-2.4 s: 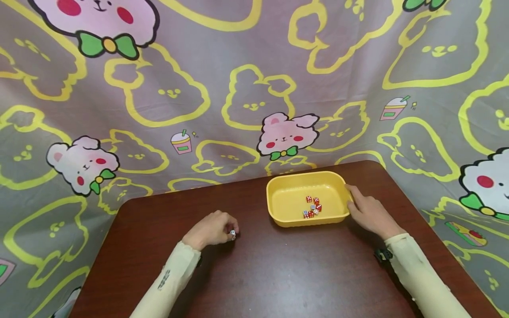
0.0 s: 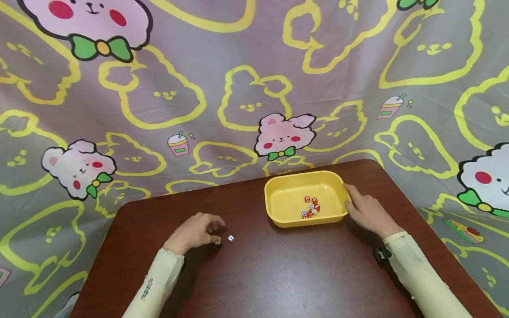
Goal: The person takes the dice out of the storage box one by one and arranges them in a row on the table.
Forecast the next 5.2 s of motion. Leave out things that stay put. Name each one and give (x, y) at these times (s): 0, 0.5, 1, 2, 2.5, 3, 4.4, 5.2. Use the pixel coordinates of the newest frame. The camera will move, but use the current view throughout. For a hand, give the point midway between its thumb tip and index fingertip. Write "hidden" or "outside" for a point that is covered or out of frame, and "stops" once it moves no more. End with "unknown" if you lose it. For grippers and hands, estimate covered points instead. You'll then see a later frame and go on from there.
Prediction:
left hand: (222, 234) (228, 229) (239, 219) (267, 204) (273, 199) (281, 196) (300, 195) (309, 199)

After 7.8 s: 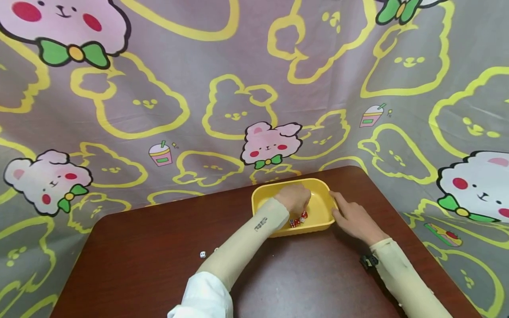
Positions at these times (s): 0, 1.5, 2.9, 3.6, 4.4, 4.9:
small white die: hidden hidden (277, 207) (260, 207) (241, 219) (237, 230)
left hand: (298, 210) (298, 212) (276, 209) (257, 210) (239, 221) (235, 232)

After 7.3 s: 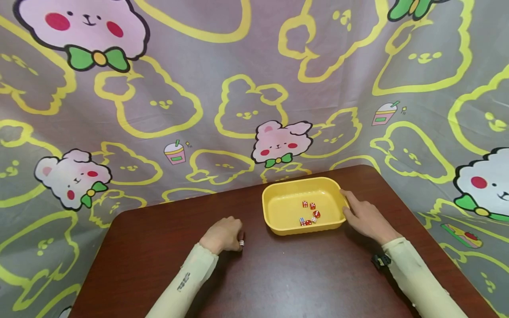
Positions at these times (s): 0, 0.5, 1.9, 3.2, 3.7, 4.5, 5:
left hand: (238, 245) (240, 234) (267, 207) (287, 200) (296, 200) (309, 203) (309, 211)

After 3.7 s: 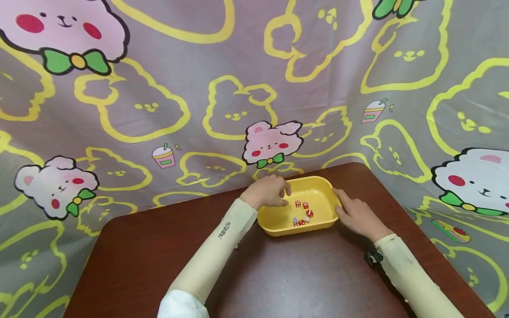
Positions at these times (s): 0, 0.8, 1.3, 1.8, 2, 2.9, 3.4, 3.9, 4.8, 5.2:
left hand: (288, 201) (301, 203) (301, 211) (298, 217) (298, 218) (296, 222) (294, 218) (290, 215) (281, 215) (277, 215)

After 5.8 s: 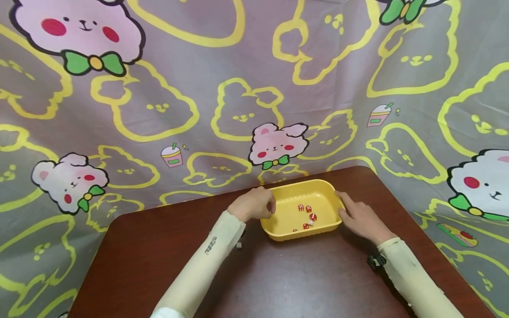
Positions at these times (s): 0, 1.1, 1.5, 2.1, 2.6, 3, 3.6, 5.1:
small white die: hidden hidden hidden (249, 228) (250, 232) (252, 235) (254, 238) (254, 239)
left hand: (270, 215) (258, 221) (253, 223) (251, 231) (252, 236) (253, 238) (255, 242) (255, 243)

